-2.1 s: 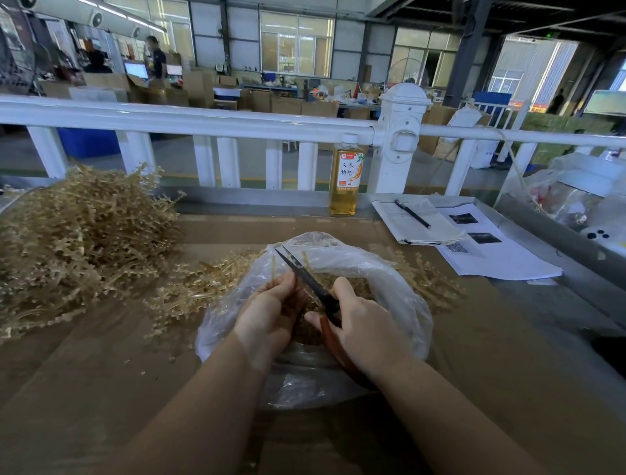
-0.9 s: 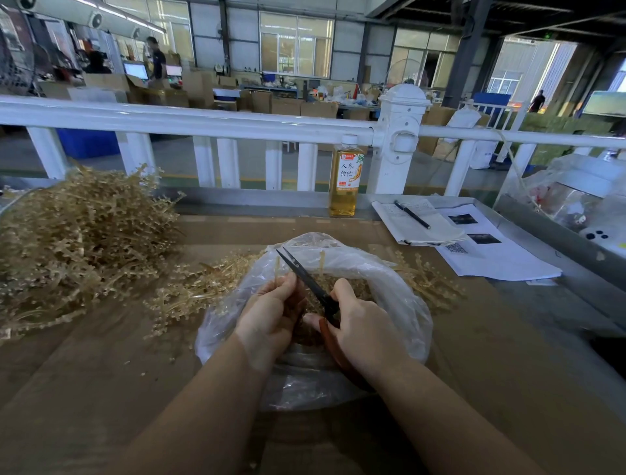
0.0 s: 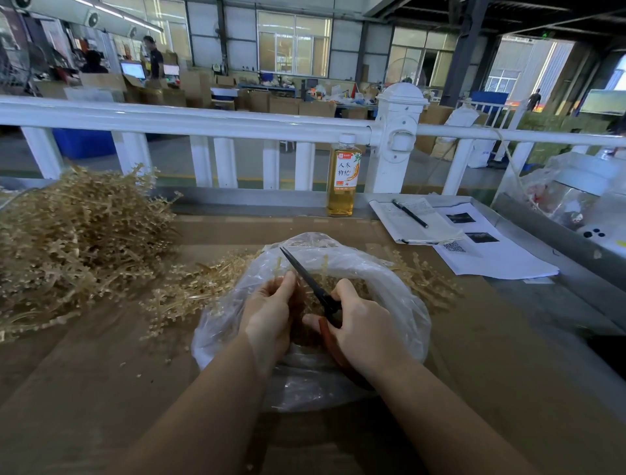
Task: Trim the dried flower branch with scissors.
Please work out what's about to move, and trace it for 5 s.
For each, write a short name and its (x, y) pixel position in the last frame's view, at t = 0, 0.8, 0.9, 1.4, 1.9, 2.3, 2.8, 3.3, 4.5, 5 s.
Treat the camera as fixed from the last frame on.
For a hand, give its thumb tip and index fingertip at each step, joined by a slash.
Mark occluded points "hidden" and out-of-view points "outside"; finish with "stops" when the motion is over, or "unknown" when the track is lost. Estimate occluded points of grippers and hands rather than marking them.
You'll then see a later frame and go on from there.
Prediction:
scissors with red-brown handles: (330, 305) (333, 290) (340, 284) (331, 301) (331, 305) (330, 310) stops
golden dried flower branch: (298, 276) (296, 259) (292, 249) (297, 270) (297, 274) stops
left hand: (294, 275)/(293, 285) (293, 269)/(297, 261) (288, 262)/(291, 255) (292, 284)/(288, 279) (291, 279)/(285, 275) (287, 278)/(284, 272) (285, 280)/(279, 273) (285, 283)/(278, 275) (293, 288)/(274, 283) (295, 291)/(294, 271)
right hand: (303, 313)/(328, 301) (306, 299)/(332, 291) (311, 290)/(338, 285) (304, 310)/(328, 295) (306, 319)/(331, 302) (303, 327)/(329, 308) (303, 324)/(327, 305) (302, 323)/(324, 304) (301, 323)/(327, 304) (303, 324)/(329, 308)

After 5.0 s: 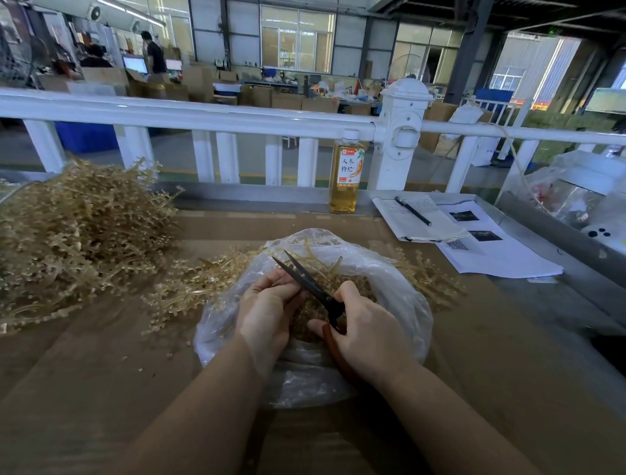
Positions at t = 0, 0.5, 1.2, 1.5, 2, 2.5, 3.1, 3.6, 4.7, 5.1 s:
left hand: (298, 287)/(297, 267) (302, 291)/(299, 270) (301, 289)/(307, 280) (298, 278)/(303, 279) (300, 280)/(299, 275) (301, 283)/(298, 279) (296, 276)/(297, 274) (290, 278)/(294, 274) (294, 276)/(296, 275) (297, 279)/(297, 280)
right hand: (305, 320)/(332, 304) (307, 317)/(331, 299) (307, 316)/(332, 299) (307, 320)/(331, 299) (306, 316)/(328, 296) (309, 315)/(332, 298) (313, 309)/(335, 296) (305, 323)/(328, 301) (304, 314)/(329, 300) (306, 314)/(328, 299)

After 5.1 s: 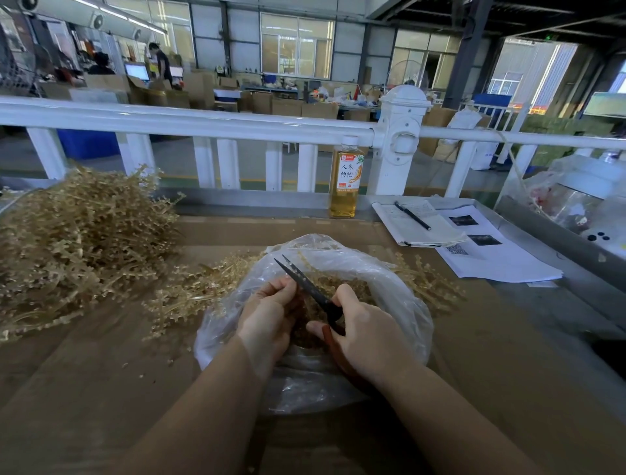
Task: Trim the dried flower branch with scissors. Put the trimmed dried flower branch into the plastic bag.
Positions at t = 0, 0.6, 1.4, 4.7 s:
scissors with red-brown handles: (332, 309) (330, 307) (327, 305) (322, 290)
golden dried flower branch: (296, 278) (298, 277) (296, 279) (388, 265)
left hand: (297, 285)/(297, 285) (301, 284)/(299, 287) (303, 286)/(303, 286) (376, 243)/(381, 247)
right hand: (306, 319)/(328, 304) (304, 314)/(329, 301) (301, 308)/(325, 298) (334, 304)/(344, 288)

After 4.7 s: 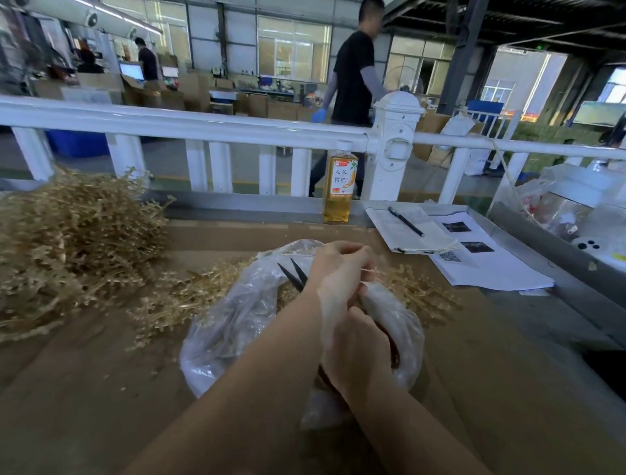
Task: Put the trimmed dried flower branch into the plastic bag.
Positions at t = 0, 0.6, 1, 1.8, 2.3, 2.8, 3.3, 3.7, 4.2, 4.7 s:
scissors with red-brown handles: (313, 299) (324, 311) stops
golden dried flower branch: hidden hidden hidden hidden hidden hidden (238, 281) (224, 252) (239, 264) (239, 255)
left hand: (367, 251)/(372, 256) (238, 274)/(227, 271) (212, 264)/(209, 259) (217, 243)/(224, 231) (218, 277)/(222, 269) (215, 285)/(229, 261) (227, 280)/(239, 267) (212, 238)/(216, 211) (236, 242)/(233, 240) (248, 260)/(227, 248)
right hand: (324, 313)/(335, 296) (302, 317)/(330, 309) stops

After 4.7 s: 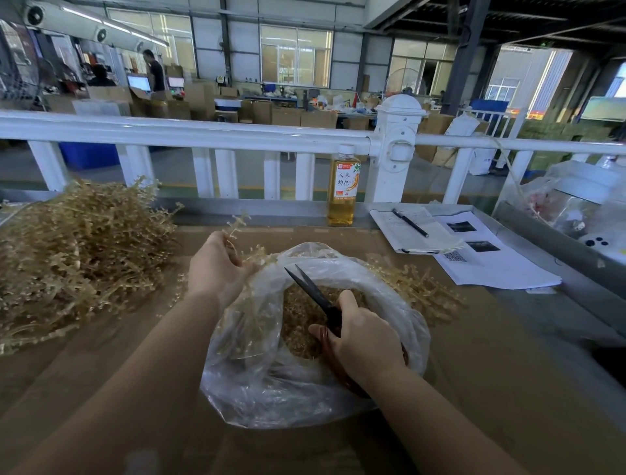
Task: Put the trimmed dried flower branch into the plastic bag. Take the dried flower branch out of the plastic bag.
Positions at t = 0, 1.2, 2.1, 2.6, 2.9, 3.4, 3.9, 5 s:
scissors with red-brown handles: (332, 312) (350, 294) (350, 275) (345, 274) (346, 271) (346, 274) (331, 290) (333, 310)
golden dried flower branch: (246, 258) (275, 263) (313, 276) (312, 274) (307, 275) (306, 279) (285, 278) (271, 279)
left hand: (256, 263)/(235, 251) (299, 280)/(296, 279) (323, 278)/(297, 275) (315, 273)/(320, 293) (311, 290)/(304, 274) (328, 302)/(332, 294) (299, 282)/(296, 281) (284, 276)/(277, 276)
right hand: (310, 318)/(335, 308) (329, 293)/(348, 292) (330, 294)/(341, 270) (326, 290)/(337, 269) (325, 289)/(336, 268) (321, 289)/(334, 267) (306, 291)/(323, 289) (307, 323)/(330, 308)

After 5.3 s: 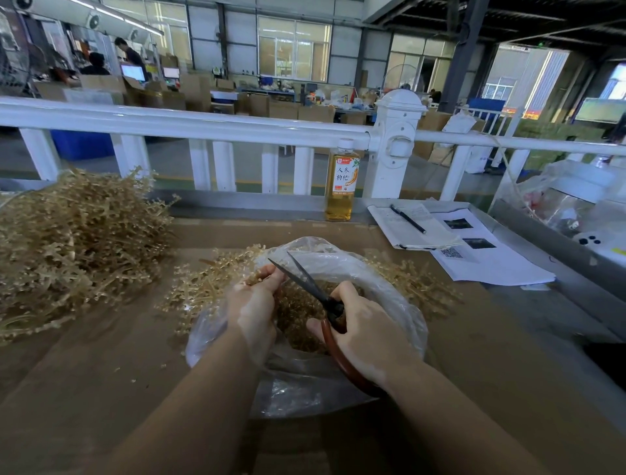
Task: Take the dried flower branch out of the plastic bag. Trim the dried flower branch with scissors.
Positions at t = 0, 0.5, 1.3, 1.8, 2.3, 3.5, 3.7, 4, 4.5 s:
left hand: (284, 271)/(279, 270) (287, 274)/(284, 270) (286, 273)/(283, 271) (285, 275)/(282, 271) (288, 275)/(283, 273) (286, 278)/(286, 276) (293, 282)/(294, 279) stops

